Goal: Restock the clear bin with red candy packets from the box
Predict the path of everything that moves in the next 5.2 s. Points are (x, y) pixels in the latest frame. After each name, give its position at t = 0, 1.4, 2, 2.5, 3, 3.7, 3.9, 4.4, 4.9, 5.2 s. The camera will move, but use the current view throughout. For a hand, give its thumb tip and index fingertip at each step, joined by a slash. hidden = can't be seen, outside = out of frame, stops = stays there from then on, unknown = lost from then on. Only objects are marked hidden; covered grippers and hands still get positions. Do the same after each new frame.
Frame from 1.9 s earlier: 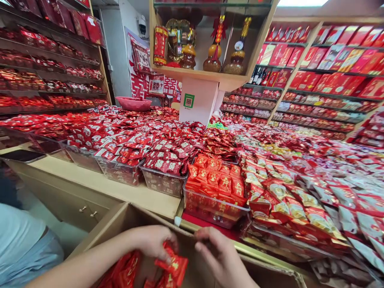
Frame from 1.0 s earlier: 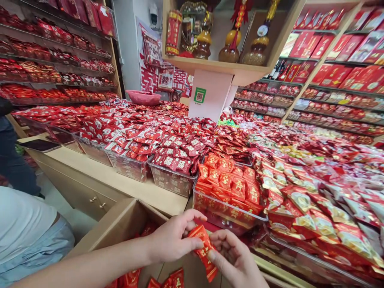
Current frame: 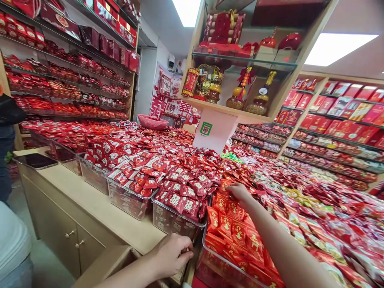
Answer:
dark red candy packet: hidden hidden hidden hidden hidden hidden hidden (202, 171) (200, 171) (189, 173)
left hand: (190, 253)/(192, 257) (188, 264)/(191, 265) (188, 265)/(191, 266) (187, 267)/(191, 268) (185, 269)/(192, 270) (187, 271)/(194, 269) (187, 272)/(194, 270) (186, 273)/(193, 270) stops
right hand: (226, 185)/(226, 189) (215, 180)/(218, 179) (212, 179)/(213, 183) (211, 176)/(212, 177) unknown

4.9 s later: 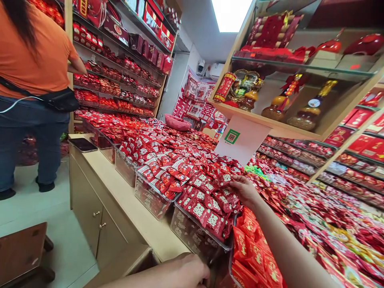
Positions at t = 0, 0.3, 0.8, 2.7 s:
dark red candy packet: (226, 180) (213, 179) (222, 164) hidden
right hand: (230, 181)/(230, 177) (216, 176)/(217, 175) (220, 169)/(220, 168) outside

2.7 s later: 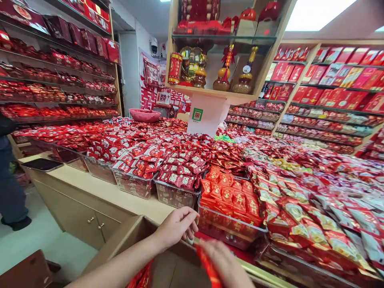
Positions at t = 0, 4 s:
left hand: (198, 213)/(200, 219) (228, 259)/(220, 268)
right hand: (206, 267)/(194, 245) (232, 239)/(224, 246)

